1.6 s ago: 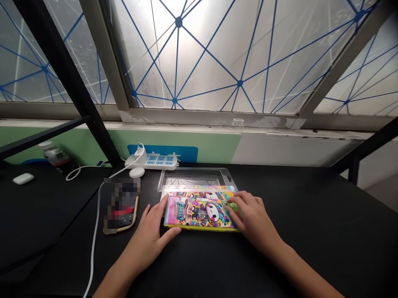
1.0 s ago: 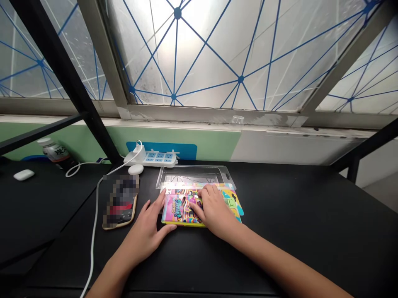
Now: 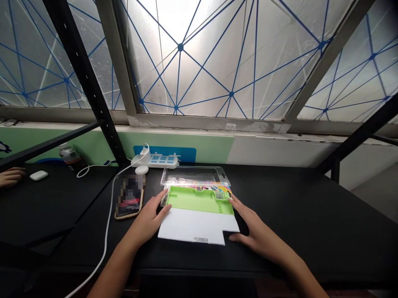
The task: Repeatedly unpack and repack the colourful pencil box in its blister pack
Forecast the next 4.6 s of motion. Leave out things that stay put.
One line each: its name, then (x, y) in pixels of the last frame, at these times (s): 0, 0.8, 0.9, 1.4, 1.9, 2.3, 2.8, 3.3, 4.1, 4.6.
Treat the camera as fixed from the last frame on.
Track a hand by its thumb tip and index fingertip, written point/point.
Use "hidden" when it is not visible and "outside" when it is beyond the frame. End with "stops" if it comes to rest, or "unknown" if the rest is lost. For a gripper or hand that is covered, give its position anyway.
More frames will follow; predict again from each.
colourful pencil box: (200, 203) (201, 173) (199, 165) (196, 176) (195, 175) (185, 174) (182, 177) (181, 182) (183, 182) hidden
printed cardboard backing card: (199, 193) (199, 193) (199, 193) (199, 193) (200, 195) (208, 203) (212, 217) (235, 188) (250, 192) (250, 188)
clear plastic blister shell: (195, 176) (195, 176) (195, 176) (195, 176) (197, 176) (187, 174) (184, 177) (183, 181) (185, 182) hidden
left hand: (169, 204)/(168, 189) (177, 183)/(172, 167) (182, 175)/(176, 159) (184, 182)/(177, 172) (199, 174)/(192, 166) (189, 175)/(183, 166) (187, 178)/(181, 169) (188, 181)/(186, 174) (191, 184)/(194, 175) unknown
right hand: (231, 232)/(228, 200) (230, 187)/(229, 174) (225, 177)/(224, 167) (216, 182)/(214, 174) (197, 219)/(192, 192) (211, 196)/(212, 192) (216, 193)/(222, 194) (223, 175)/(225, 174) (229, 179)/(230, 182) (231, 175)/(233, 177)

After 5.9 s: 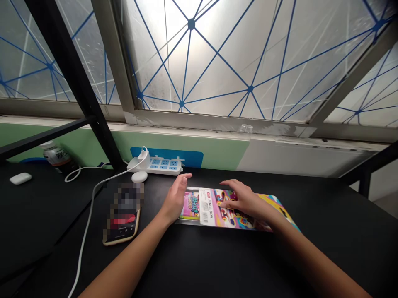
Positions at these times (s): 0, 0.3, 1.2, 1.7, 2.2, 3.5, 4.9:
colourful pencil box: (215, 207) (217, 208) (225, 213) (215, 223) (196, 210) (202, 216) (181, 206)
printed cardboard backing card: (245, 209) (220, 207) (229, 229) (219, 242) (202, 224) (212, 205) (231, 206)
clear plastic blister shell: (218, 208) (220, 210) (226, 215) (216, 225) (197, 213) (204, 217) (184, 206)
left hand: (184, 178)/(192, 177) (180, 176)/(188, 176) (194, 221)/(199, 219) (184, 229)/(179, 206) (177, 221)/(172, 197) (172, 224)/(174, 209) (175, 197)/(174, 181)
right hand: (220, 203)/(219, 186) (188, 198)/(190, 186) (257, 227)/(264, 228) (243, 240)/(243, 207) (215, 229)/(212, 197) (223, 216)/(213, 206) (214, 227)/(211, 201)

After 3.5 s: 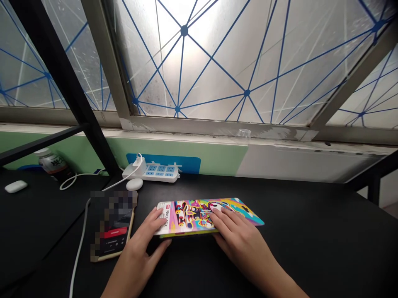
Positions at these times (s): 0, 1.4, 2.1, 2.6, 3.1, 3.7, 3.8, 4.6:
colourful pencil box: (196, 228) (175, 217) (196, 210) (192, 206) (190, 206) (191, 208) (190, 210) (194, 206)
printed cardboard backing card: (206, 216) (229, 223) (276, 229) (262, 288) outside (197, 286) stops
clear plastic blister shell: (199, 230) (175, 227) (198, 215) (193, 213) (190, 220) (191, 220) (191, 220) (195, 225)
left hand: (164, 238)/(167, 221) (168, 208)/(168, 190) (196, 203)/(187, 186) (188, 199)/(186, 190) (188, 207)/(188, 199) (189, 205)/(188, 196) (189, 205)/(189, 196) (181, 200)/(176, 187)
right hand: (219, 229)/(209, 217) (209, 241)/(207, 211) (258, 227)/(237, 208) (243, 274)/(215, 252) outside/(162, 259) (199, 224)/(197, 223) (209, 211)/(207, 210) (210, 217)/(217, 197)

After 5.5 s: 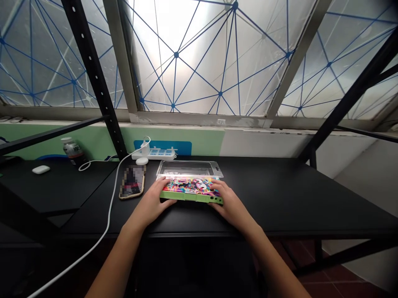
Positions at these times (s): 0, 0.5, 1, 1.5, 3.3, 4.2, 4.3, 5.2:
colourful pencil box: (192, 190) (193, 188) (196, 190) (197, 189) (191, 189) (195, 190) (195, 190) (185, 163)
left hand: (173, 198)/(171, 180) (170, 195)/(165, 174) (172, 197)/(169, 179) (171, 195)/(167, 181) (163, 184)/(168, 178) (160, 183)/(166, 178) (158, 183)/(167, 177) (172, 166)/(168, 156)
right hand: (213, 201)/(209, 190) (214, 198)/(211, 184) (219, 172)/(216, 175) (216, 201)/(216, 181) (193, 179)/(195, 178) (224, 195)/(220, 180) (224, 193)/(220, 180) (204, 169)/(204, 160)

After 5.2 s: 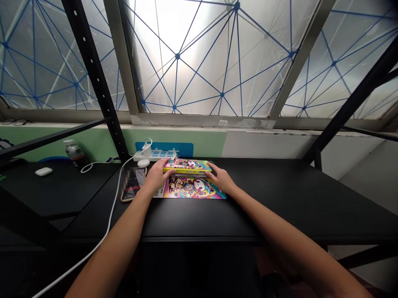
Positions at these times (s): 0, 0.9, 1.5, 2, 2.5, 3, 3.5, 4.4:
colourful pencil box: (187, 166) (189, 172) (185, 176) (184, 177) (182, 179) (185, 181) (184, 180) (190, 184)
printed cardboard backing card: (189, 187) (190, 190) (214, 196) (220, 202) (226, 181) (239, 179) (245, 181) (220, 183)
clear plastic blister shell: (188, 170) (191, 172) (186, 176) (186, 176) (184, 178) (186, 180) (186, 180) (193, 183)
left hand: (174, 169)/(170, 159) (194, 170)/(191, 164) (191, 174)/(188, 168) (193, 175)/(191, 169) (193, 174)/(192, 171) (196, 179)/(194, 174) (195, 180)/(196, 174) (202, 168)/(201, 164)
right hand: (207, 172)/(206, 162) (189, 212)/(182, 190) (215, 201)/(211, 190) (211, 192)/(217, 193) (219, 175)/(228, 180) (223, 171)/(224, 173) (225, 175)/(228, 175) (194, 175)/(196, 174)

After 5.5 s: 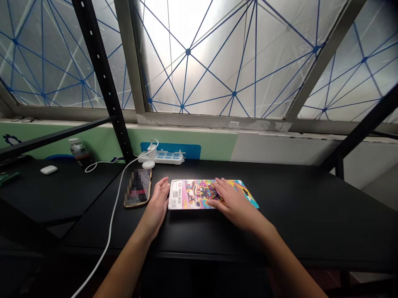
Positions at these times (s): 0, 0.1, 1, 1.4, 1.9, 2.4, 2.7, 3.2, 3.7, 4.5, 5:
colourful pencil box: hidden hidden (207, 183) (207, 195) (207, 186) (207, 201) (206, 198) (205, 195) (198, 190) (194, 180) (195, 180)
printed cardboard backing card: (211, 195) (213, 195) (212, 193) (211, 207) (211, 184) (209, 193) (212, 195) (241, 193) (242, 195) (218, 223) (200, 206)
clear plastic blister shell: hidden hidden (208, 182) (209, 197) (209, 186) (209, 202) (208, 199) (208, 196) (200, 191) (197, 180) (197, 180)
left hand: (168, 183)/(169, 177) (170, 183)/(172, 178) (173, 190)/(169, 189) (178, 201)/(175, 190) (182, 187)/(177, 167) (162, 189)/(160, 186) (172, 196)/(170, 191) (170, 197)/(170, 194) (208, 186)/(200, 176) (199, 178)/(196, 171) (192, 181)/(193, 175)
right hand: (207, 203)/(207, 187) (210, 204)/(213, 187) (246, 192)/(250, 192) (237, 220)/(234, 195) (224, 194)/(234, 181) (237, 204)/(239, 194) (209, 216)/(216, 192) (223, 208)/(221, 193) (219, 202)/(211, 186) (198, 236)/(186, 218) (203, 189)/(204, 195)

